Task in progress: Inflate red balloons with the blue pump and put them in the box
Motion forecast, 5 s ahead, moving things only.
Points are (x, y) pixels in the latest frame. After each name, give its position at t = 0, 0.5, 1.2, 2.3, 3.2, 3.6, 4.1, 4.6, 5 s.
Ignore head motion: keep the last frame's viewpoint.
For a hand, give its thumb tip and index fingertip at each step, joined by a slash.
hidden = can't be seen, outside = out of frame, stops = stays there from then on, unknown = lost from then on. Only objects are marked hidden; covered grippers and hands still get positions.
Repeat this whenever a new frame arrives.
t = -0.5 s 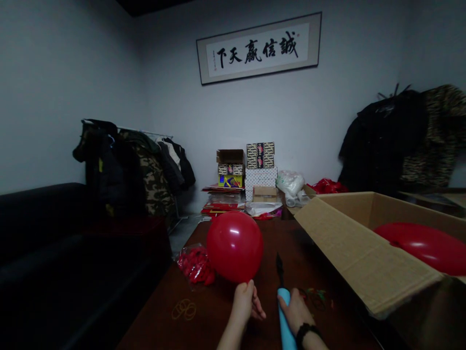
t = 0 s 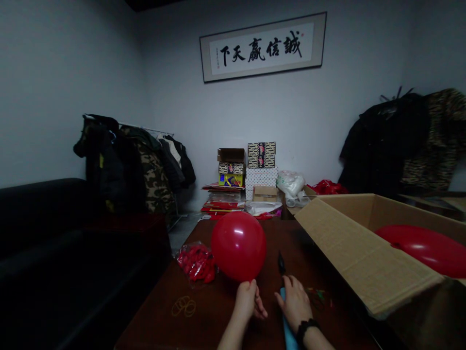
inflated red balloon: (239, 247) (249, 246) (257, 264) (235, 274) (246, 269) (248, 267) (262, 272) (249, 300) (246, 301)
left hand: (254, 275)/(258, 292) (260, 281)/(265, 294) (240, 277)/(244, 279) (262, 277)/(261, 280) (269, 289)/(266, 290) (267, 287)/(264, 288) (260, 266)/(261, 267) (247, 261)/(248, 263) (243, 263)/(246, 267)
right hand: (280, 291)/(283, 278) (260, 285)/(245, 275) (251, 273)/(241, 269) (310, 294)/(304, 287) (307, 285)/(311, 287) (306, 284)/(307, 284) (275, 252)/(272, 251) (253, 258)/(251, 260) (250, 262)/(246, 263)

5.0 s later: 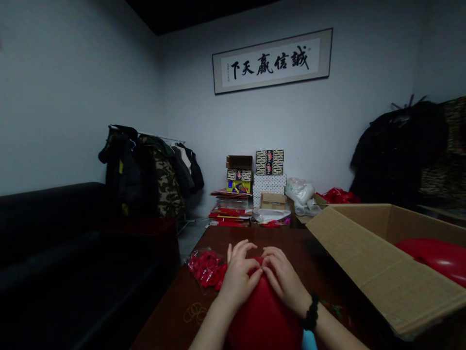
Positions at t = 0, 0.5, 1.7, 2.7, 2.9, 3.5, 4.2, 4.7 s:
inflated red balloon: (265, 307) (265, 306) (261, 303) (268, 300) (263, 301) (280, 286) (264, 298) (267, 296)
left hand: (260, 269)/(263, 273) (260, 273)/(262, 275) (258, 271)/(261, 273) (262, 266)/(269, 265) (267, 277)/(275, 277) (269, 281)/(275, 284) (265, 281)/(274, 280) (261, 275)/(269, 268)
right hand: (267, 269)/(264, 269) (266, 270)/(262, 273) (263, 270)/(262, 271) (270, 279)/(273, 285) (275, 278)/(267, 278) (273, 270)/(267, 257) (266, 284)/(261, 276) (267, 281)/(264, 283)

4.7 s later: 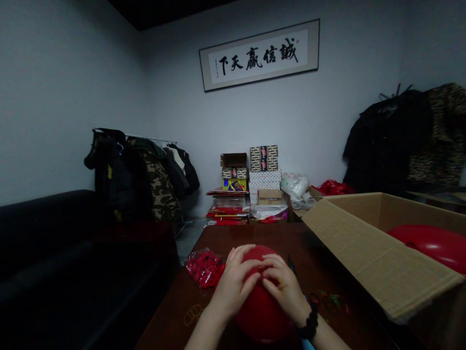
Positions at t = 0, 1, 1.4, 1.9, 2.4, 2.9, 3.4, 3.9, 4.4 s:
inflated red balloon: (264, 295) (269, 298) (268, 295) (268, 297) (265, 297) (235, 301) (248, 297) (249, 305) (251, 305)
left hand: (256, 274)/(265, 266) (254, 292)/(260, 292) (254, 292)/(259, 288) (248, 294)/(252, 292) (240, 310)/(242, 314) (234, 284)/(239, 296) (240, 278)/(248, 269) (251, 302)/(248, 269) (251, 290)/(250, 279)
right hand: (263, 279)/(260, 282) (257, 293)/(254, 295) (252, 295)/(252, 296) (247, 299)/(248, 298) (248, 301)/(247, 302) (249, 290)/(249, 291) (251, 290)/(248, 291) (250, 287)/(248, 288) (249, 289)/(245, 288)

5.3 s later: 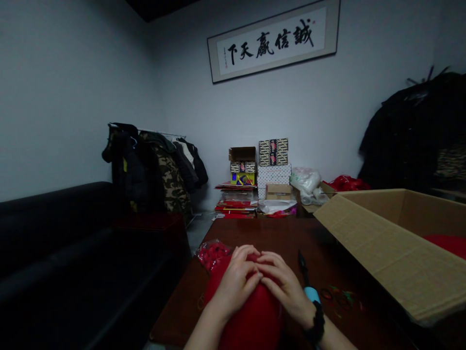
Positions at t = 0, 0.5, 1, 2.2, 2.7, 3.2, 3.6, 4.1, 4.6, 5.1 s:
inflated red balloon: (246, 305) (263, 300) (266, 299) (266, 295) (266, 273) (265, 287) (266, 294) (278, 264) (260, 270) (261, 259)
left hand: (260, 275)/(261, 280) (260, 273)/(263, 274) (261, 267)/(263, 272) (251, 261)/(257, 261) (254, 261)/(259, 254) (260, 275)/(260, 259) (260, 282)/(264, 269) (255, 280)/(262, 277) (256, 278)/(260, 277) (263, 279)/(274, 277)
right hand: (265, 280)/(256, 267) (266, 272)/(262, 270) (265, 275)/(260, 265) (268, 273)/(263, 274) (267, 277)/(261, 276) (265, 275)/(265, 277) (266, 280)/(261, 280) (266, 281)/(261, 280) (267, 280)/(263, 272) (279, 274)/(271, 271)

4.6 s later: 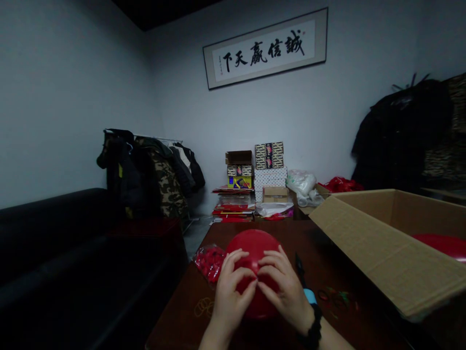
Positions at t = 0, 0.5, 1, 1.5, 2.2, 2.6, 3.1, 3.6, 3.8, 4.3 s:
inflated red balloon: (256, 272) (254, 262) (287, 215) (344, 207) (405, 198) (410, 200) (398, 199) (382, 209) (374, 211) (378, 217)
left hand: (252, 280)/(255, 280) (258, 282)/(269, 279) (291, 259)/(301, 257) (355, 233)/(363, 235) (407, 220)/(416, 219) (416, 217)/(416, 218) (404, 218)/(407, 220) (400, 226)/(397, 222) (391, 225)/(387, 219) (356, 231)/(352, 221)
right hand: (262, 283)/(258, 275) (273, 276)/(266, 274) (308, 256)/(299, 252) (372, 234)/(362, 230) (423, 218)/(411, 215) (424, 214)/(420, 215) (408, 215)/(406, 217) (424, 216)/(410, 204) (421, 211)/(410, 196) (361, 222)/(353, 205)

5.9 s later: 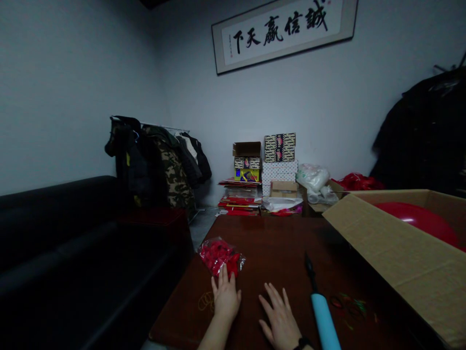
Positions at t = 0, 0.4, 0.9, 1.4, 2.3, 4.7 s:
blue balloon pump: (323, 318) (323, 318) (323, 318) (323, 318) (323, 318) (318, 345)
uninflated red balloon: hidden hidden (233, 269) (240, 278) (277, 313) (249, 273)
left hand: (237, 291)/(234, 272) (235, 280)/(233, 266) (232, 278)/(234, 277) (238, 284)/(242, 286) (272, 324)/(278, 316) (246, 276)/(251, 273)
right hand: (264, 321)/(258, 297) (257, 298)/(252, 278) (247, 288)/(246, 271) (255, 292)/(246, 271) (291, 323)/(285, 314) outside/(323, 343)

